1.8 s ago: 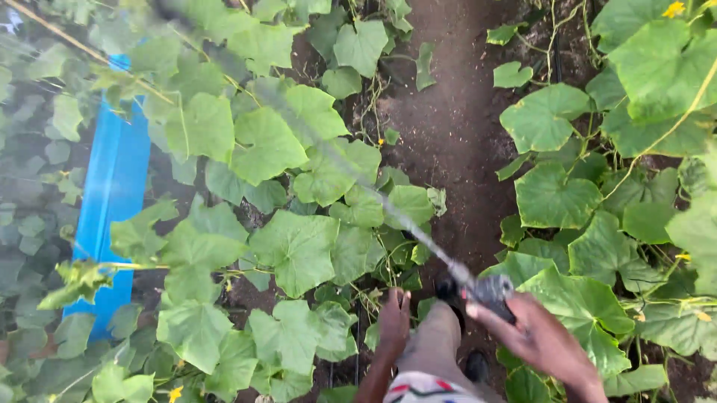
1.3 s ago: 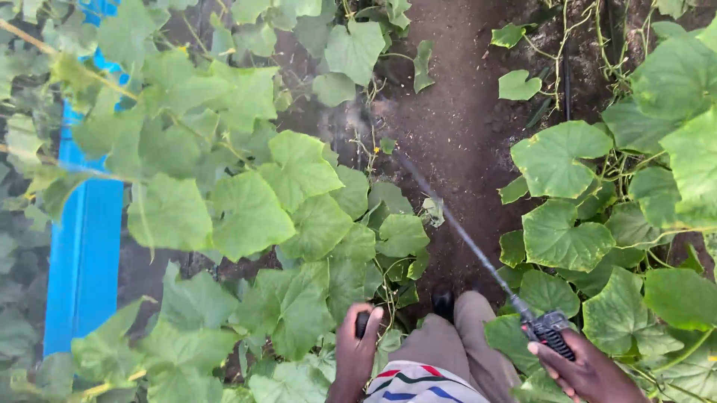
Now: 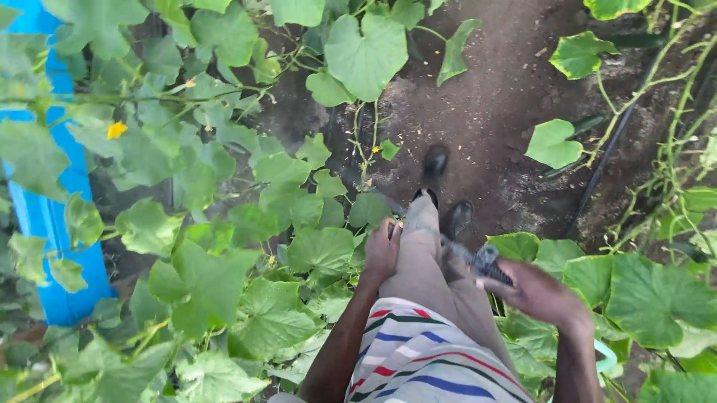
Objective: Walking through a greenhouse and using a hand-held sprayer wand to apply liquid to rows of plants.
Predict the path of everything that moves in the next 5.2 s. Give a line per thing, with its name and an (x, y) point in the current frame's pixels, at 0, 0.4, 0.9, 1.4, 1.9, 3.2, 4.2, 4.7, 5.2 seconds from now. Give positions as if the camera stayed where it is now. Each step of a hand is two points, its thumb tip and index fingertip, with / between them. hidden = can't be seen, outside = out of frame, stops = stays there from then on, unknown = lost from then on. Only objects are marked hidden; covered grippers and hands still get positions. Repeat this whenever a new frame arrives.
black sprayer wand with trigger grip: (446, 243) (315, 189) (372, 209) (451, 183) (476, 201) (536, 59) (636, 100) (654, 88) outside
sprayer pump lever with black handle: (392, 231) (336, 221) (369, 202) (409, 218) (388, 265) (350, 214) (403, 218) (408, 209) (402, 203)
left hand: (399, 226)/(395, 229) (360, 208)/(356, 212) (384, 191)/(377, 198) (419, 211)/(414, 215) (409, 260)/(401, 268) (363, 203)/(360, 222) (410, 215)/(406, 213) (420, 205)/(412, 208) (426, 190)/(410, 208)
right hand: (483, 290)/(482, 284) (463, 221)/(466, 223) (484, 239)/(488, 239) (536, 288)/(527, 270) (520, 283)/(517, 278) (522, 129)/(533, 134) (595, 210)/(595, 237) (603, 233)/(605, 258) (565, 213)/(550, 206)

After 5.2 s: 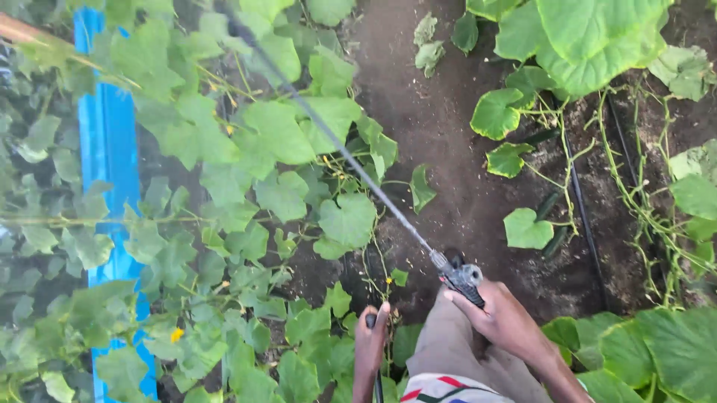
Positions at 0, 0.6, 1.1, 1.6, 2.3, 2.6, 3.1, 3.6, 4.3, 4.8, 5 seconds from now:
black sprayer wand with trigger grip: (372, 186) (364, 114) (366, 57) (367, 4) outside outside outside outside outside outside outside
sprayer pump lever with black handle: (371, 320) (333, 245) (368, 211) (358, 104) (344, 27) (370, 52) (346, 13) outside outside outside outside
left hand: (383, 304)/(381, 323) (341, 240)/(345, 245) (371, 202)/(369, 207) (368, 93)/(369, 107) (350, 13)/(351, 21) (372, 44)/(372, 53) (349, 6)/(349, 12) outside outside outside outside
right hand: (445, 294)/(446, 291) (392, 197)/(397, 203) (385, 120)/(392, 128) (389, 35)/(391, 46) outside outside outside outside outside outside outside

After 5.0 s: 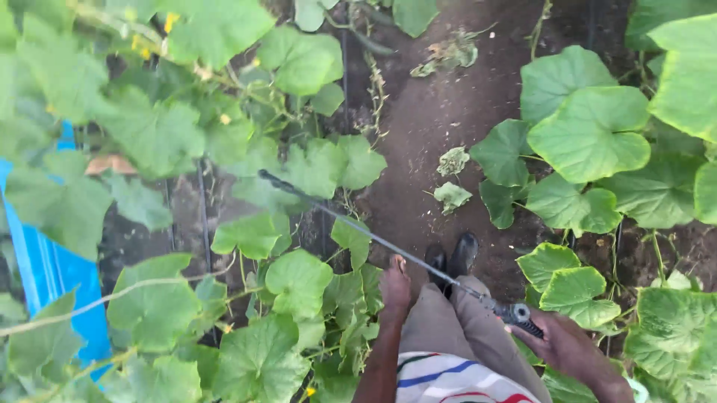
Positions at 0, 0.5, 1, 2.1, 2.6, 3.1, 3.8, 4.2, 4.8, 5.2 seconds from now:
black sprayer wand with trigger grip: (408, 256) (448, 253) (411, 156) (465, 39) outside outside outside outside outside outside
sprayer pump lever with black handle: (400, 265) (405, 253) (402, 237) (358, 96) outside outside outside outside outside outside
left hand: (401, 268)/(396, 261) (412, 248)/(410, 247) (423, 227)/(415, 239) (365, 90)/(365, 89) outside outside outside outside outside outside
right hand: (512, 333)/(512, 314) (523, 317)/(514, 305) (530, 274)/(532, 279) (501, 65)/(515, 77) outside outside outside outside outside outside

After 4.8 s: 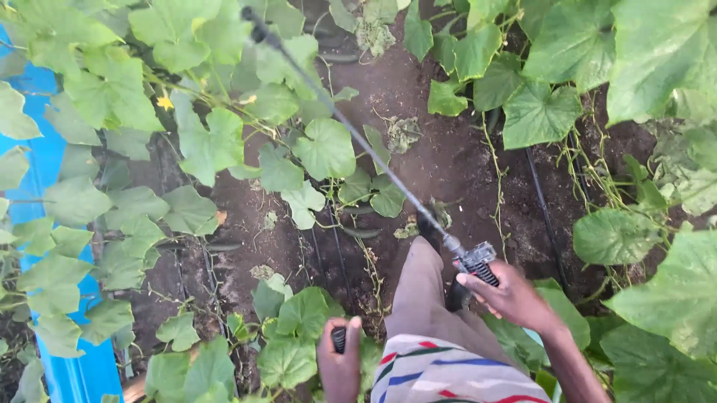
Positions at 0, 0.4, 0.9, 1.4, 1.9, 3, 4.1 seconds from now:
black sprayer wand with trigger grip: (390, 174) (373, 129) (262, 57) outside outside outside outside
sprayer pump lever with black handle: (339, 338) (370, 219) (339, 157) (271, 90) (272, 12) outside (312, 4)
left hand: (357, 321)/(357, 336) (374, 216)/(371, 219) (345, 146)/(345, 158) (278, 69)/(285, 95) outside/(278, 11) outside outside/(314, 5)
right hand: (463, 278)/(466, 282) (443, 195)/(439, 200) (384, 97)/(389, 104) (267, 1)/(281, 9) outside outside outside

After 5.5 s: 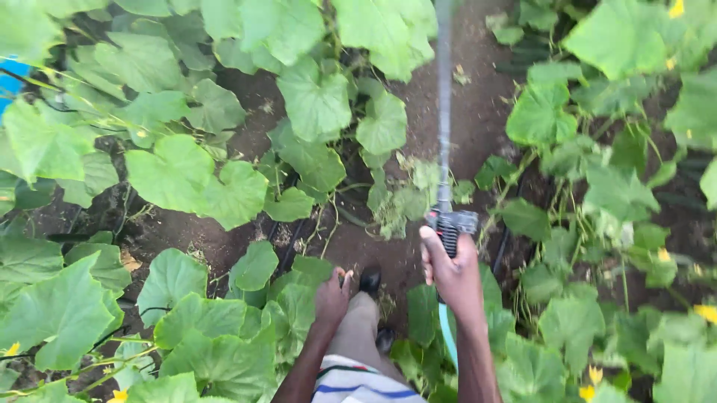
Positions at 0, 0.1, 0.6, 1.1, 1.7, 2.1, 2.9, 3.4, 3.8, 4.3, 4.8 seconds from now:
black sprayer wand with trigger grip: (444, 146) (446, 118) (495, 83) (471, 30) (524, 61) (515, 87) (504, 113) (507, 117) (521, 43) outside outside
sprayer pump lever with black handle: (342, 280) (349, 273) (357, 220) (380, 168) (415, 84) (427, 59) (444, 56) outside (463, 58) (460, 72) (481, 26)
left hand: (350, 277)/(346, 279) (354, 268)/(349, 268) (369, 215)/(361, 218) (399, 161)/(386, 180) (442, 84)/(425, 95) (440, 58)/(432, 66) (456, 58)/(447, 66) outside/(475, 14) (475, 60)/(470, 67) (470, 72)/(463, 79) (502, 15)/(478, 34)
right hand: (420, 234)/(421, 263) (420, 223)/(422, 249) (461, 185)/(459, 198) (469, 113)/(473, 133) (529, 111)/(534, 132) (531, 116)/(528, 125) (522, 137)/(519, 152) (523, 117)/(519, 139) (552, 79)/(549, 90) (591, 12)/(597, 20) outside

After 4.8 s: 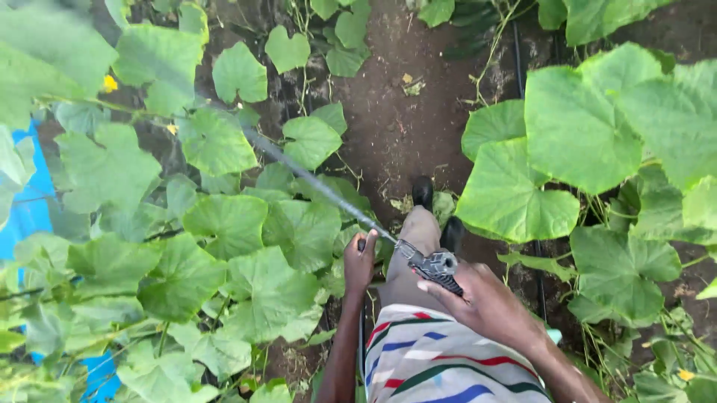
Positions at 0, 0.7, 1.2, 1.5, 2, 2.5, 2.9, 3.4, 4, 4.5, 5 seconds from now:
black sprayer wand with trigger grip: (336, 198) (317, 42) outside outside (390, 6) outside outside outside outside outside outside
sprayer pump lever with black handle: (362, 244) (326, 135) (334, 103) (320, 77) (246, 22) (351, 40) (359, 35) outside outside outside outside
left hand: (374, 231)/(367, 234) (337, 120)/(337, 131) (343, 93)/(341, 104) (336, 64)/(333, 82) (274, 7)/(269, 37) (358, 37)/(355, 45) (370, 32)/(361, 42) outside outside outside outside
right hand: (421, 288)/(414, 275) (366, 113)/(362, 113) (392, 54)/(400, 66) (397, 40)/(401, 49) (395, 36)/(397, 39) outside outside outside outside outside outside

